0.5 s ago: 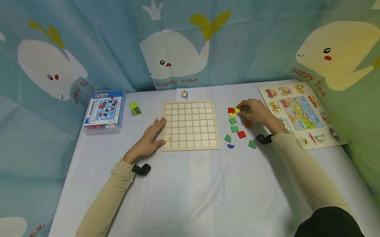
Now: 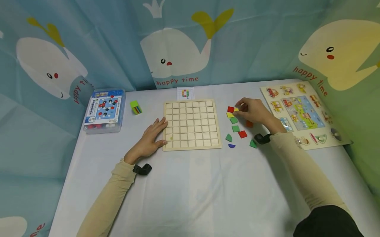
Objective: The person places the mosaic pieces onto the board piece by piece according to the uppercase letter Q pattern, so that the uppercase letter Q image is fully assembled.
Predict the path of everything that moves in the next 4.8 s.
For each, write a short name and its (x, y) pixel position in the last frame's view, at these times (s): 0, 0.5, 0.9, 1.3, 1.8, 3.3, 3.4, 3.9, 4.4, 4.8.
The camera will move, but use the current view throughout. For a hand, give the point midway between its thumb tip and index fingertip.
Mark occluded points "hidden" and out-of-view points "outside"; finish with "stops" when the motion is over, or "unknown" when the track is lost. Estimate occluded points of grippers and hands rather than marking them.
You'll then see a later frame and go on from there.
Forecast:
yellow quarter-circle tile: (236, 109) (236, 111) (236, 112) (236, 112) (237, 108) (202, 105) (198, 105) (191, 106) (186, 108) (183, 109)
right hand: (243, 111) (244, 112) (245, 113) (245, 112) (246, 108) (210, 105) (208, 105) (201, 106) (195, 107) (192, 109)

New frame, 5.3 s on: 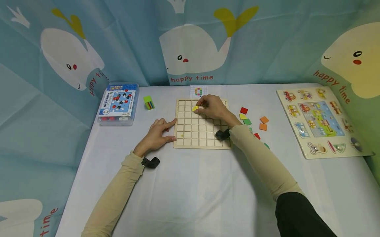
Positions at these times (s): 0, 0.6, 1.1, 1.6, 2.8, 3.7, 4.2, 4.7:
right hand: (204, 109) (204, 109) (205, 109) (205, 108) (253, 111) (253, 111) (253, 112) (255, 107)

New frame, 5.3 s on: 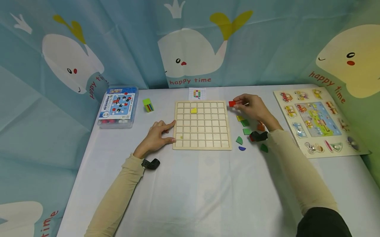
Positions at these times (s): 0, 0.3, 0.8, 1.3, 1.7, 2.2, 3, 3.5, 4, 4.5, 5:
red square tile: (232, 103) (227, 103) (217, 103) (208, 105) (205, 106) (201, 108) stops
right hand: (242, 104) (236, 103) (226, 104) (218, 105) (214, 106) (211, 108) (210, 110) (209, 111) (211, 109) (226, 107) (241, 114)

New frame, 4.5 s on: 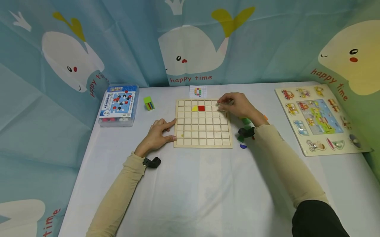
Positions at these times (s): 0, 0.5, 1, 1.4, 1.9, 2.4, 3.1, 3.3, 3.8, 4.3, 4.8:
yellow quarter-circle tile: hidden hidden (241, 116) (241, 116) (240, 114) (241, 109) (236, 106) (232, 105) (219, 104) (213, 105) (209, 105)
right hand: (227, 105) (242, 112) (247, 117) (247, 118) (247, 115) (247, 110) (242, 106) (238, 105) (225, 104) (220, 106) (217, 105)

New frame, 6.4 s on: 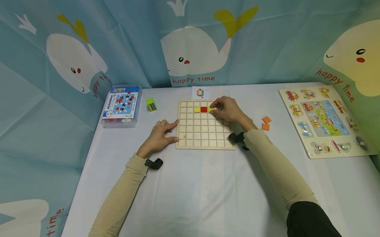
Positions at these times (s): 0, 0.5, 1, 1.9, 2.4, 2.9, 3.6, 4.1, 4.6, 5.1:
green square tile: (250, 122) (250, 122) (250, 122) (250, 122) (250, 122) (251, 123) (248, 114) (241, 110) (228, 109) (218, 109)
right hand: (219, 110) (219, 110) (224, 108) (256, 120) (258, 123) (259, 124) (258, 114) (249, 110) (237, 109) (228, 110)

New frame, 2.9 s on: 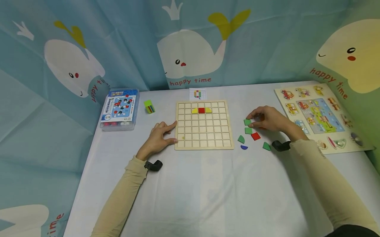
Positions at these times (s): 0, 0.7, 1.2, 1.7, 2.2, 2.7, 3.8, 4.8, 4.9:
green square tile: (248, 122) (245, 114) (237, 110) (225, 109) (216, 110) (211, 113) (209, 115) stops
right hand: (256, 123) (254, 114) (246, 110) (234, 109) (225, 110) (219, 112) (218, 116) stops

